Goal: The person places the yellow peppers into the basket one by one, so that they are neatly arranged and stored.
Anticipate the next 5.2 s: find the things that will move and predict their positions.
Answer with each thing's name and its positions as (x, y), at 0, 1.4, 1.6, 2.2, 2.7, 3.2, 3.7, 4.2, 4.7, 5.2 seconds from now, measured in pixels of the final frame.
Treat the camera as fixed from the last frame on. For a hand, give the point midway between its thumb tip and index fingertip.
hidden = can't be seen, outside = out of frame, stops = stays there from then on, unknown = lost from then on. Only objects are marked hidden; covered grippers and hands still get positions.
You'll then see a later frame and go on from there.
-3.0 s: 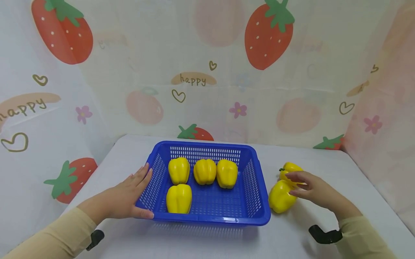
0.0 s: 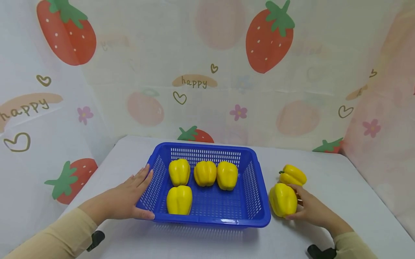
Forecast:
yellow bell pepper: (283, 200) (286, 170) (281, 167) (257, 164) (235, 170) (220, 176) (210, 184) (206, 190) (205, 194) (205, 197)
right hand: (277, 194) (280, 167) (275, 164) (252, 162) (232, 167) (218, 171) (208, 178) (203, 184) (203, 187) (202, 189)

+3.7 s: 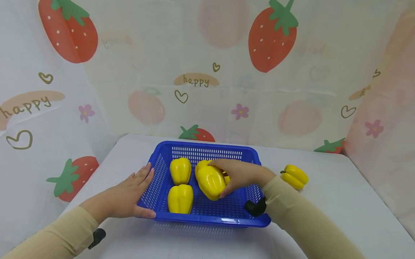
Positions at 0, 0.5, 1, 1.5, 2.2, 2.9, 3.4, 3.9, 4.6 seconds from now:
yellow bell pepper: (211, 183) (207, 189) (206, 193) (206, 196) (206, 200) stops
right hand: (209, 177) (204, 183) (204, 186) (203, 188) (204, 190) (207, 191) (207, 188) (216, 179) (239, 168)

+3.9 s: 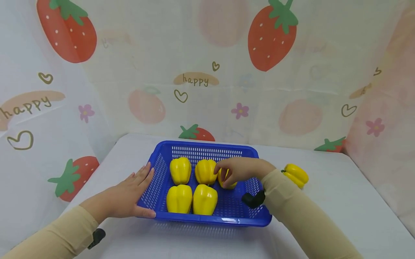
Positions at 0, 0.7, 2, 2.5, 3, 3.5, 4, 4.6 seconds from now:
right hand: (216, 178) (239, 167) (283, 163) (284, 168) (285, 171) (288, 174) (286, 170) (285, 172)

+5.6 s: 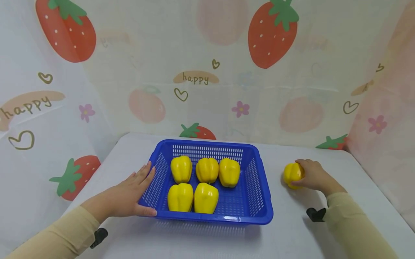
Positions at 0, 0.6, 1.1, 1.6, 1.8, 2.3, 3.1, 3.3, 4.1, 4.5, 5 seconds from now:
yellow bell pepper: (294, 176) (299, 176) (298, 170) (293, 163) (291, 160) (280, 155) (250, 164) (242, 168) (229, 187) (227, 195) (227, 199)
right hand: (284, 170) (290, 170) (289, 165) (284, 158) (282, 156) (273, 151) (244, 160) (237, 163) (225, 182) (223, 190) (224, 194)

